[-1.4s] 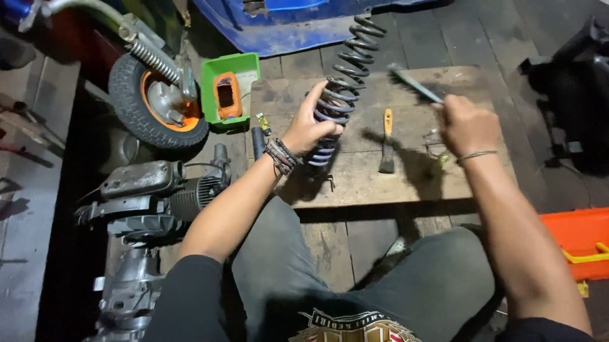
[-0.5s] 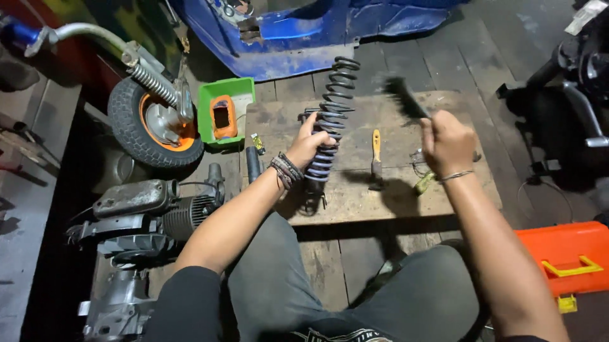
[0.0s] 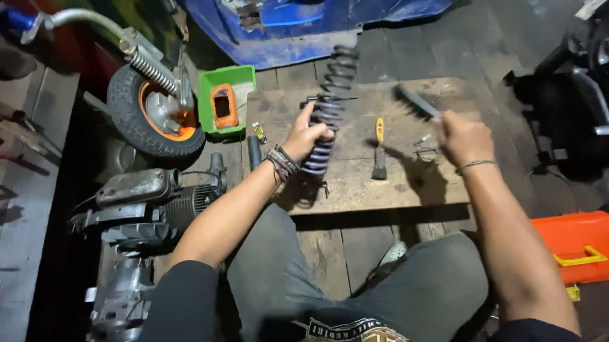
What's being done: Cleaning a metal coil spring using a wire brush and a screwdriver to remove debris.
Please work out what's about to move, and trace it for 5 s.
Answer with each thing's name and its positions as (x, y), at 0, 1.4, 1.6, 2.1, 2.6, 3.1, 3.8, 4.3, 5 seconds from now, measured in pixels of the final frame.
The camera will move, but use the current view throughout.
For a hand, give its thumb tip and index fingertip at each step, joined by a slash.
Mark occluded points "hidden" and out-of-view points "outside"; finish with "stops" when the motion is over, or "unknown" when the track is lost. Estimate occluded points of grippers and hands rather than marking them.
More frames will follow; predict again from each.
metal coil spring: (329, 109) (332, 128) (347, 135) (362, 130) (353, 130) (335, 118) (339, 127) (333, 128) (335, 114)
wire brush: (422, 105) (398, 109) (363, 118) (381, 110) (368, 122) (414, 108) (401, 119) (418, 108) (406, 108)
left hand: (329, 132)/(329, 107) (344, 148)/(337, 129) (357, 154)/(350, 136) (359, 151)/(357, 128) (340, 155)/(338, 127) (331, 147)/(334, 108) (328, 154)/(337, 116) (325, 156)/(336, 118) (349, 150)/(324, 102)
right hand: (436, 126)/(450, 131) (409, 125)/(419, 130) (376, 131)/(387, 133) (396, 125)/(405, 130) (388, 137)/(391, 132) (432, 120)/(439, 130) (418, 132)/(427, 137) (431, 124)/(442, 134) (416, 121)/(426, 128)

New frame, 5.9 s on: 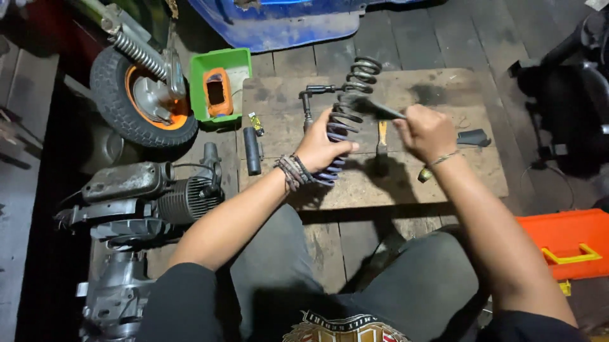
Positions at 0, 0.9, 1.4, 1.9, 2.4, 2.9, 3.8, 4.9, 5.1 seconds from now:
metal coil spring: (346, 120) (325, 104) (325, 110) (338, 113) (342, 121) (346, 121) (330, 109) (323, 106) (324, 100)
wire brush: (381, 109) (415, 102) (396, 116) (389, 108) (370, 107) (363, 110) (406, 111) (391, 104) (408, 91)
left hand: (356, 145)/(344, 110) (338, 136)/(320, 93) (333, 137)/(316, 97) (342, 137)/(329, 103) (351, 141)/(344, 119) (351, 146)/(344, 120) (328, 142)/(324, 104) (327, 129)/(324, 99) (332, 130)/(323, 96)
right hand: (397, 122)/(407, 124) (426, 119)/(440, 126) (412, 127)/(424, 128) (405, 117)/(415, 122) (384, 120)/(396, 125) (379, 125)/(392, 133) (420, 125)/(434, 130) (406, 119)/(420, 122) (419, 111)/(433, 121)

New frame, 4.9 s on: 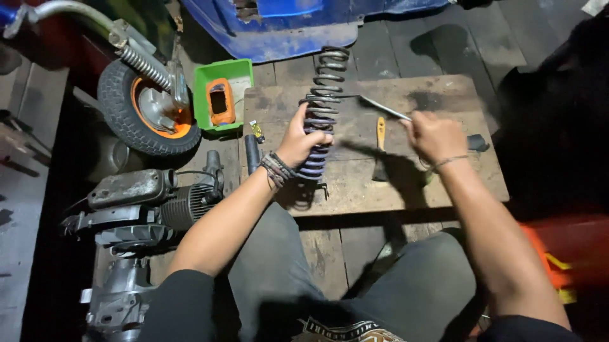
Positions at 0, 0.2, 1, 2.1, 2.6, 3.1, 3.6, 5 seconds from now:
metal coil spring: (322, 113) (323, 107) (346, 121) (336, 116) (326, 119) (327, 122) (335, 127) (322, 122)
wire brush: (388, 110) (405, 97) (364, 117) (400, 107) (412, 106) (392, 117) (371, 120) (403, 118)
left hand: (326, 136)/(322, 107) (331, 136)/(321, 103) (351, 147)/(345, 113) (347, 147)/(335, 110) (337, 145)/(327, 114) (333, 144)/(327, 122) (341, 150)/(338, 129) (331, 142)/(321, 116)
right hand: (404, 124)/(417, 127) (417, 116)/(431, 126) (385, 128)/(395, 132) (412, 120)/(422, 127) (425, 121)/(438, 129) (410, 127)/(421, 125) (390, 129)/(401, 132) (419, 132)/(434, 137)

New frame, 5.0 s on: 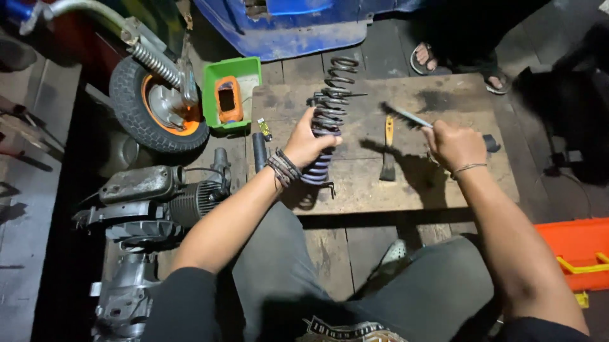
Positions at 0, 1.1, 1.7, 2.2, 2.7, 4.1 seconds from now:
metal coil spring: (329, 120) (350, 128) (354, 117) (346, 122) stops
wire brush: (411, 117) (372, 121) (366, 125) (379, 115) (422, 102) (426, 101)
left hand: (338, 140)/(329, 114) (359, 150)/(348, 110) (362, 145)/(352, 110) (350, 143)/(344, 104) (332, 138)/(327, 103) (355, 134)/(338, 102)
right hand: (427, 131)/(442, 136) (392, 132)/(402, 133) (384, 135)/(392, 129) (398, 128)/(408, 133) (432, 120)/(445, 128) (436, 121)/(443, 132)

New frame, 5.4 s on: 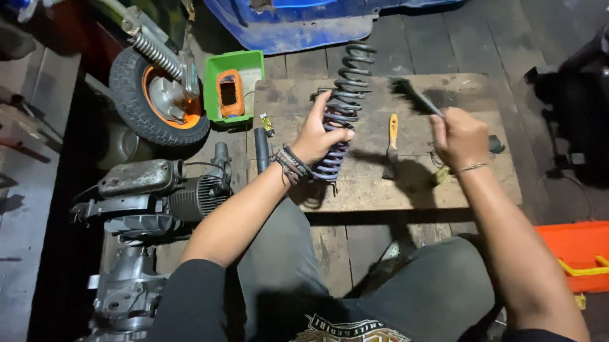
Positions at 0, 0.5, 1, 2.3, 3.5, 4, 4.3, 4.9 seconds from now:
metal coil spring: (344, 111) (328, 111) (342, 121) (337, 108) (331, 108) (334, 101) (331, 102) (343, 107)
wire brush: (422, 100) (417, 105) (391, 117) (408, 112) (413, 114) (393, 106) (394, 98) (386, 101)
left hand: (347, 132)/(334, 91) (337, 124)/(324, 96) (351, 139)/(339, 105) (345, 130)/(329, 84) (341, 129)/(320, 79) (345, 124)/(321, 68) (341, 122)/(317, 75) (352, 132)/(333, 77)
right hand: (430, 116)/(440, 123) (432, 121)/(446, 127) (406, 127)/(416, 132) (427, 128)/(441, 130) (429, 130)/(443, 134) (408, 122)/(421, 123) (406, 115)/(417, 124) (402, 116)/(412, 126)

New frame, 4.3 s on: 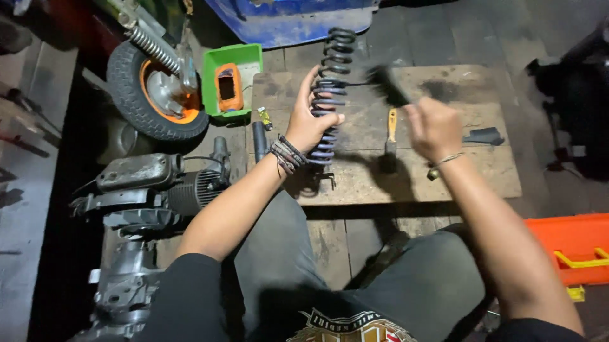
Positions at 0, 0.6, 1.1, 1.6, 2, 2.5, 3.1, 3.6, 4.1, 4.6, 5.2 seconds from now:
metal coil spring: (330, 95) (342, 100) (323, 95) (352, 103) (327, 105) (304, 91) (342, 114) (372, 124) (365, 113) (359, 119) (363, 107)
wire brush: (394, 91) (386, 94) (428, 89) (376, 94) (416, 94) (421, 98) (420, 110) (433, 103) (404, 107) (380, 109) (387, 106)
left hand: (340, 116)/(316, 68) (351, 126)/(332, 70) (323, 103)/(310, 68) (349, 116)/(341, 73) (332, 115)/(333, 101) (318, 104)/(300, 75) (357, 124)/(335, 95) (385, 136)/(367, 104) (383, 123)/(362, 95) (379, 133)/(351, 100) (377, 124)/(355, 82)
right hand: (406, 108)/(417, 117) (402, 109)/(412, 119) (441, 106)/(454, 123) (393, 110)/(398, 124) (428, 109)/(440, 122) (434, 113)/(448, 125) (434, 125)/(446, 127) (447, 120)/(453, 119) (414, 121)/(421, 131) (392, 124)/(396, 121) (404, 121)/(417, 131)

